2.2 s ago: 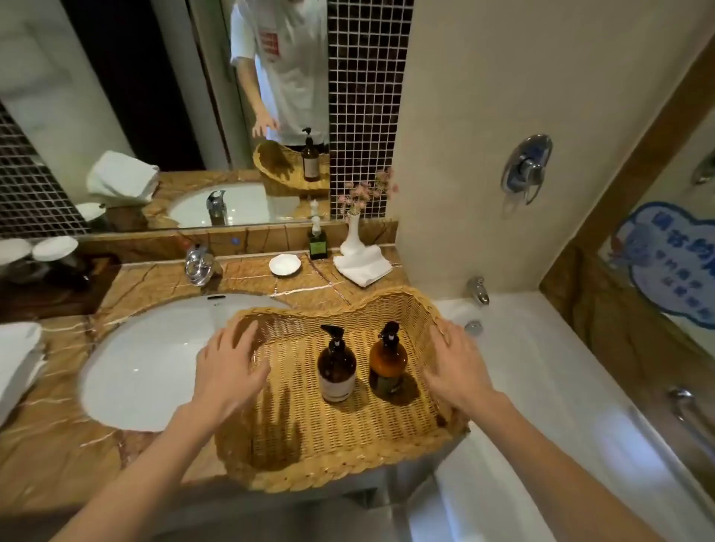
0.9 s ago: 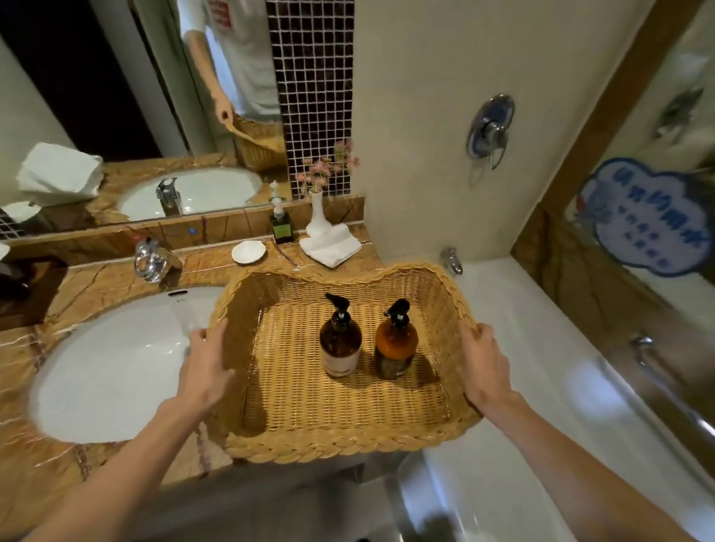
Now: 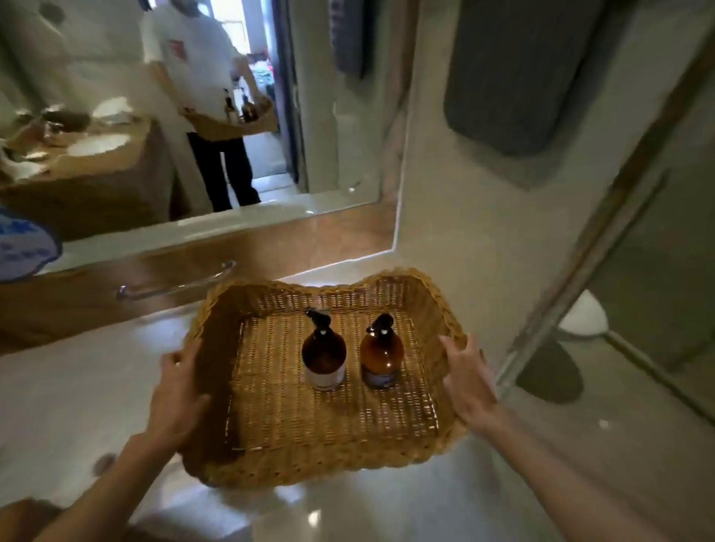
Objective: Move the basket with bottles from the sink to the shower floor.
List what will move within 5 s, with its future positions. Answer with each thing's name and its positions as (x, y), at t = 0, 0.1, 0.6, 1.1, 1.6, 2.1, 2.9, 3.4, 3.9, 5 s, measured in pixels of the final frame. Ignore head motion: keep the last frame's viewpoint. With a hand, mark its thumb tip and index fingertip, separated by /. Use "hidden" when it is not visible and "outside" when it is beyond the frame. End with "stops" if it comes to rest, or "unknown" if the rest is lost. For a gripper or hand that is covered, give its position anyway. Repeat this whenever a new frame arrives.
woven wicker basket: (326, 380) (387, 382) (679, 458) outside outside outside outside outside outside outside
amber pump bottle with white label: (324, 356) (387, 359) (678, 431) outside outside outside outside outside outside outside
amber pump bottle with black label: (381, 356) (442, 367) outside outside outside outside outside outside outside outside
left hand: (208, 397)/(209, 338) (275, 381)/(281, 328) (563, 377)/(573, 342) outside outside outside outside outside outside outside
right hand: (445, 365)/(441, 334) (515, 383)/(508, 351) outside outside outside outside outside outside outside outside

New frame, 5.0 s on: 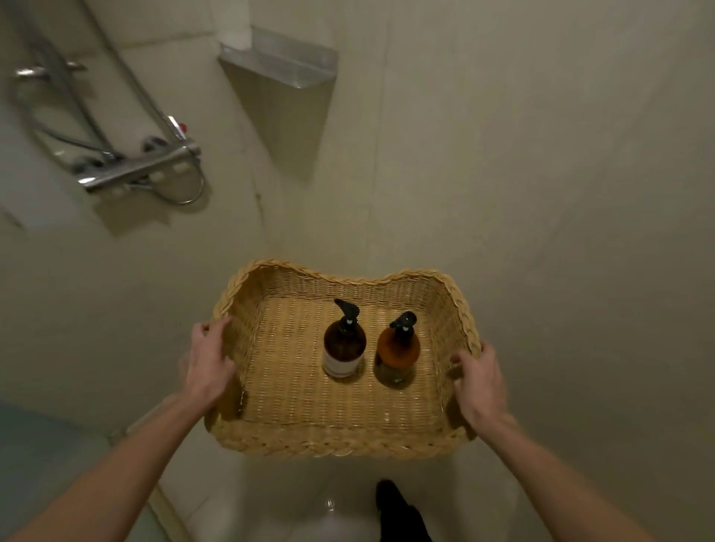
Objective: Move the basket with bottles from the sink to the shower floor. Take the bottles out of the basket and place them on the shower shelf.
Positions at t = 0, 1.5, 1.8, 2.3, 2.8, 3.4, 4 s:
woven wicker basket: (344, 362) (203, 380) (219, 404) (242, 432) (251, 443) stops
amber pump bottle with white label: (344, 345) (196, 373) (212, 400) (235, 428) (243, 440) stops
amber pump bottle with black label: (397, 353) (229, 346) (237, 375) (253, 405) (259, 418) stops
left hand: (222, 359)/(228, 317) (126, 482)/(93, 459) (162, 489)/(138, 472) (202, 498)/(183, 488) (218, 505)/(200, 497) (243, 463)/(216, 463) (257, 436)/(233, 436)
right hand: (458, 377)/(454, 362) (273, 320)/(258, 311) (272, 351)/(258, 344) (280, 385)/(270, 381) (284, 397)/(274, 394) (271, 411)/(259, 396) (261, 428)/(248, 412)

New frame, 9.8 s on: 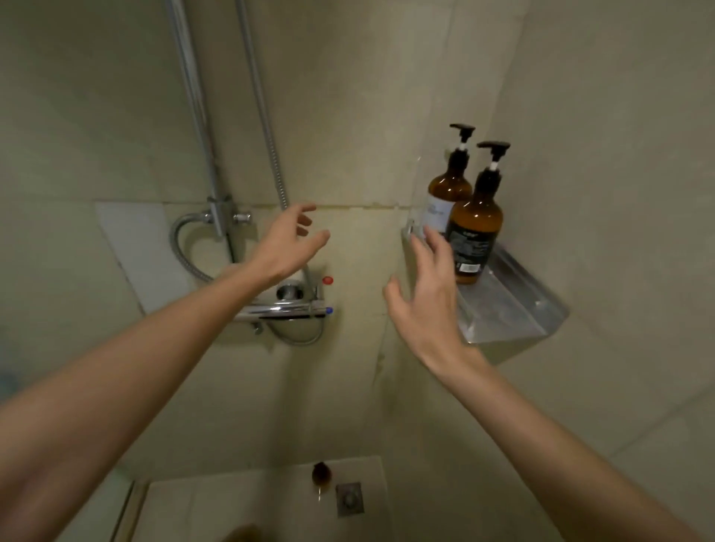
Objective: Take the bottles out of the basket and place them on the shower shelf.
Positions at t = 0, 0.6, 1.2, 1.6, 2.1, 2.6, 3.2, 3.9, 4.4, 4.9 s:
amber pump bottle with yellow label: (322, 476) (322, 476) (322, 476) (322, 476) (322, 476) (320, 479) (321, 474) (320, 415) (368, 320) (470, 249)
left hand: (329, 230)/(316, 206) (260, 398)/(250, 364) (287, 446)/(273, 413) (301, 486)/(290, 455) (300, 500)/(293, 474) (294, 504)/(289, 479) (296, 496)/(292, 467) (280, 415)/(278, 371) (340, 293)/(344, 242) (438, 244)/(447, 188)
right hand: (390, 276)/(412, 233) (325, 434)/(335, 392) (338, 465)/(345, 429) (337, 490)/(339, 462) (323, 495)/(322, 479) (312, 487)/(321, 466) (313, 480)/(321, 461) (301, 422)/(319, 384) (344, 318)/(369, 281) (452, 231)/(486, 187)

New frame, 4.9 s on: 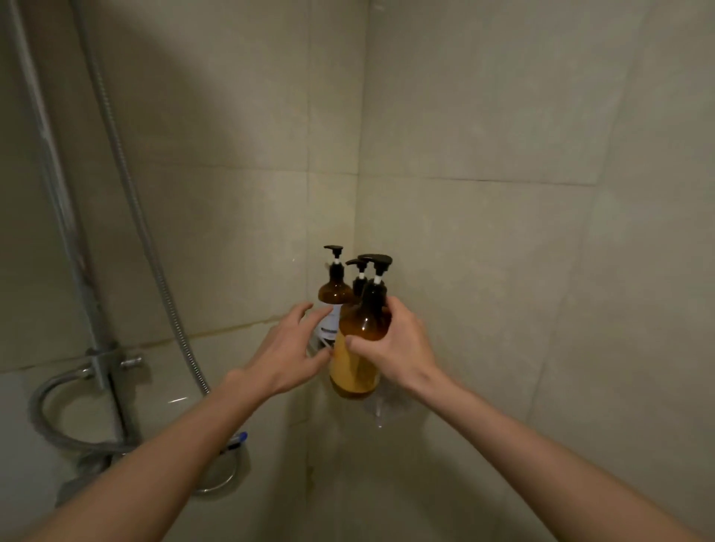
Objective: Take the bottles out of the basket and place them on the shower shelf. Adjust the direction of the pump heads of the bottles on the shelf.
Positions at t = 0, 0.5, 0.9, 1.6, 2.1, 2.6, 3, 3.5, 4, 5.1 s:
amber pump bottle with white label: (333, 305) (333, 305) (333, 305) (333, 305) (333, 305) (333, 306) (331, 304) (330, 300) (327, 296) (322, 287)
amber pump bottle with yellow label: (360, 346) (394, 347) (383, 354) stops
left hand: (335, 347)/(332, 300) (366, 340)/(357, 299) (362, 329)/(352, 294) (357, 323)/(347, 288) (326, 296)/(315, 276) (332, 303)/(327, 282) (333, 301)/(327, 279) (338, 299)/(334, 275) (336, 301)/(332, 276) (339, 301)/(337, 280)
right hand: (340, 339)/(357, 300) (379, 335)/(391, 299) (366, 343)/(379, 309) (366, 289)/(392, 253) (335, 246)/(331, 235) (330, 251)/(327, 244) (331, 250)/(324, 246) stops

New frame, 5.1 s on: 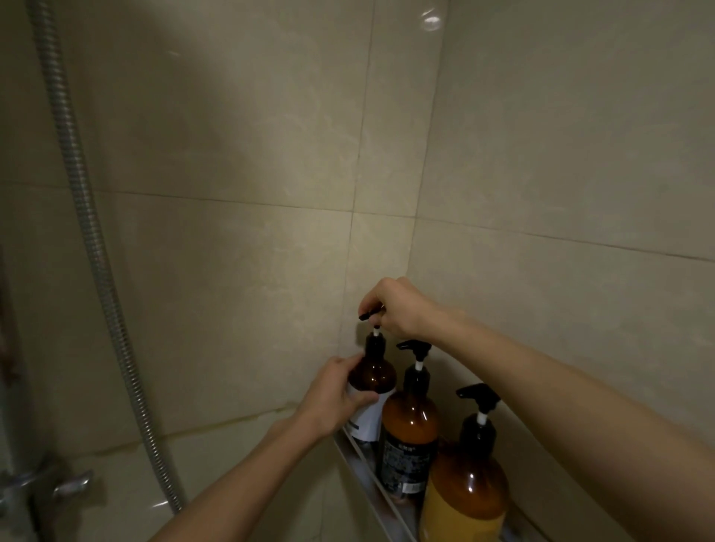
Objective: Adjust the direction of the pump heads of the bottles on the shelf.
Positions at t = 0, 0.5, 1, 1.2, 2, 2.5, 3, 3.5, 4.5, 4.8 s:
left hand: (383, 394)/(380, 360) (356, 380)/(356, 352) (418, 443)/(403, 391) (423, 441)/(393, 405) (394, 396)/(401, 377) (426, 443)/(400, 378) (412, 432)/(392, 372) (401, 426)/(391, 370) (480, 523)/(456, 427) (478, 459)/(453, 443)
right hand: (369, 317)/(359, 308) (382, 310)/(374, 298) (408, 344)/(405, 338) (410, 345)/(400, 332) (413, 345)/(401, 334) (413, 344)/(401, 332) (407, 340)/(396, 328) (408, 340)/(394, 326) (461, 390)/(482, 400) (461, 383)/(451, 369)

